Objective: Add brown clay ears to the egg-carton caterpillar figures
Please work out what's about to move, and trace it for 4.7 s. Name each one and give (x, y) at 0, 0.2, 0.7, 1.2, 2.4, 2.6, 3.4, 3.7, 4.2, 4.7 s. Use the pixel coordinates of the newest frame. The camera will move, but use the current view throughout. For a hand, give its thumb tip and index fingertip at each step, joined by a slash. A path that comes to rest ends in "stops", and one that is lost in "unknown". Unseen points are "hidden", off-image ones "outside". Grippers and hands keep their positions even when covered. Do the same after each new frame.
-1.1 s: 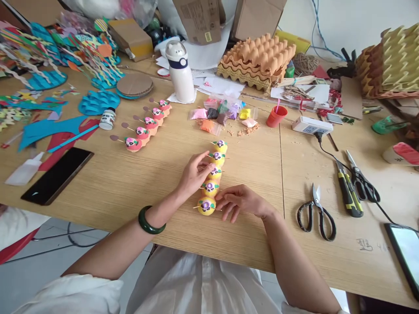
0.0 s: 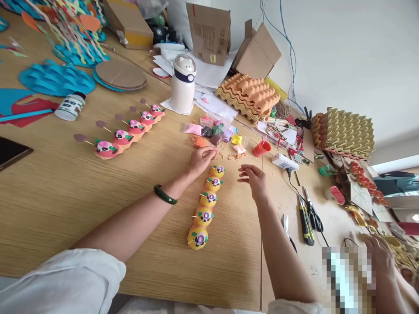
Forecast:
small zip bag of brown clay: (217, 139) (217, 139) (219, 135) (236, 156) (224, 166) (224, 165) (230, 160) (226, 161) stops
left hand: (216, 152)/(218, 152) (215, 152)/(218, 152) (217, 152)/(220, 152) (227, 156)/(227, 166) (224, 165)/(229, 157) (224, 165)/(230, 158) (233, 167)/(222, 170) (227, 169)/(222, 172) (225, 169)/(222, 173) (225, 172)/(221, 176)
right hand: (243, 168)/(241, 168) (237, 146)/(235, 144) (225, 132)/(226, 133) (240, 162)/(241, 164) (231, 169)/(228, 171) (229, 170)/(228, 170) (231, 169)/(231, 172) (227, 172)/(226, 174) (228, 171)/(227, 174) (230, 169)/(231, 175)

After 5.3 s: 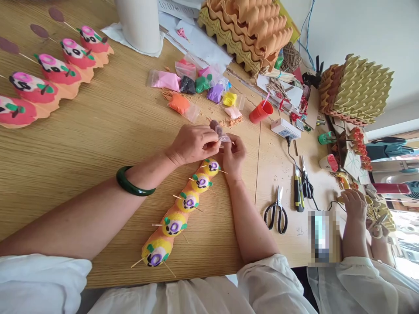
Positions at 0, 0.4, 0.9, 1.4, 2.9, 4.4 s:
small zip bag of brown clay: (219, 132) (218, 138) (213, 137) (211, 140) (212, 135) (212, 135)
left hand: (215, 141)/(211, 146) (210, 141)/(221, 124) (203, 140)/(221, 122) (203, 140)/(221, 113) (200, 139)/(217, 115) (207, 138)/(213, 132)
right hand: (226, 135)/(225, 141) (226, 137)/(224, 142) (216, 144)/(210, 132) (207, 150)/(201, 132) (216, 145)/(213, 139) (216, 146)/(216, 133)

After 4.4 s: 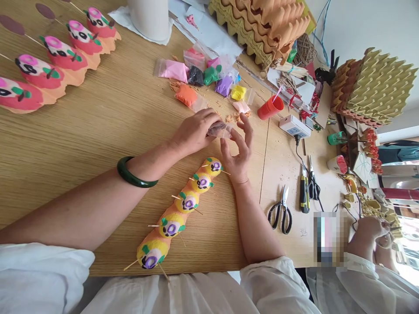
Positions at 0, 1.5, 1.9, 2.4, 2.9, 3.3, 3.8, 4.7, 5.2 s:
small zip bag of brown clay: (219, 130) (219, 134) (215, 131) (216, 132) (215, 136) (217, 138) (216, 136) (226, 128) (226, 129)
left hand: (214, 132)/(221, 126) (214, 136)/(221, 133) (214, 137)/(220, 133) (215, 137)/(218, 135) (218, 141)/(221, 137) (214, 137)/(226, 130) (215, 135)/(230, 124) (218, 130)/(230, 112) (228, 122)/(230, 113)
right hand: (224, 141)/(224, 127) (222, 145)/(215, 131) (215, 148)/(209, 128) (222, 147)/(218, 130) (217, 148)/(206, 137) (217, 142)/(213, 136) (217, 140)/(214, 139) (227, 137)/(223, 133) (228, 139)/(226, 127)

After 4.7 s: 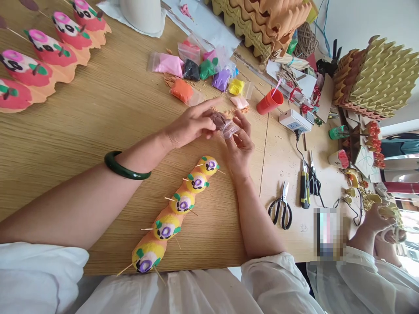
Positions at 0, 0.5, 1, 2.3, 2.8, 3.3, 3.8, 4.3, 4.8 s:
small zip bag of brown clay: (223, 124) (223, 124) (220, 123) (218, 135) (196, 112) (201, 116) (210, 122) stops
small lump of brown clay: hidden hidden hidden hidden (237, 128) (231, 131) (232, 131) (240, 130) (241, 141)
left hand: (215, 126)/(227, 107) (225, 117)/(227, 108) (224, 117)/(215, 120) (228, 119)/(216, 130) (197, 86)/(190, 106) (201, 93)/(195, 109) (211, 101)/(205, 113) (211, 102)/(205, 113) (215, 102)/(208, 114)
right hand: (224, 133)/(220, 129) (225, 135)/(223, 122) (234, 127)/(226, 135) (211, 141)/(205, 133) (235, 128)/(228, 132) (239, 126)/(229, 133) (238, 124)/(229, 122) (244, 123)/(232, 122) (244, 121)/(235, 133)

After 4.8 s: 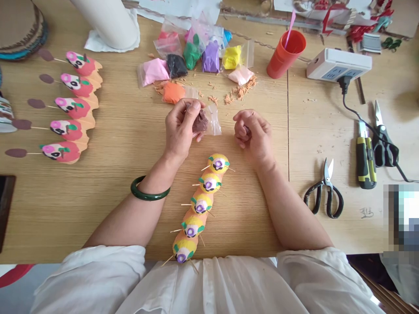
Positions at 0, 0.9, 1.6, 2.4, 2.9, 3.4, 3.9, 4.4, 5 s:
small zip bag of brown clay: (206, 121) (209, 122) (215, 128) (216, 131) (217, 134) (201, 119) (199, 116) (202, 109) (202, 110)
small lump of brown clay: (246, 129) hidden hidden hidden hidden (235, 130) (230, 107) (233, 111) (233, 113)
left hand: (198, 98)/(201, 111) (206, 107)/(207, 113) (213, 113)/(213, 116) (213, 111)/(215, 118) (217, 113)/(219, 121) (196, 92)/(203, 107) (194, 94)/(200, 107) (203, 96)/(197, 104) (201, 96)/(198, 106)
right hand: (242, 105)/(237, 122) (227, 115)/(224, 126) (213, 138)/(213, 141) (221, 122)/(232, 142) (213, 137)/(216, 140) (231, 117)/(229, 125) (233, 128)/(228, 106) (238, 112)/(231, 110) (238, 109)/(230, 118)

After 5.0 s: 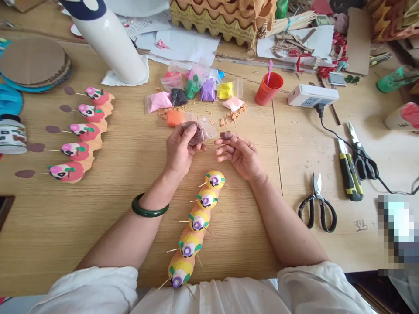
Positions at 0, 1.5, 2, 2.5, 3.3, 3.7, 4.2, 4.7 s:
small zip bag of brown clay: (200, 133) (202, 134) (201, 134) (202, 134) (210, 138) (214, 140) (212, 144) (209, 144)
small lump of brown clay: (227, 135) (230, 139) (234, 136) (235, 139) hidden hidden hidden hidden
left hand: (199, 122)/(196, 129) (201, 123)/(198, 131) (201, 126)/(197, 131) (201, 126)/(197, 131) (211, 133)/(207, 132) (218, 134)/(209, 135) (208, 130)/(211, 134) (210, 133)/(209, 146)
right hand: (230, 132)/(224, 139) (228, 131)/(231, 138) (233, 127)/(233, 136) (237, 127)/(237, 136) (231, 131)/(224, 135) (229, 131)/(234, 142) (222, 138)/(227, 151) (213, 146)/(218, 155)

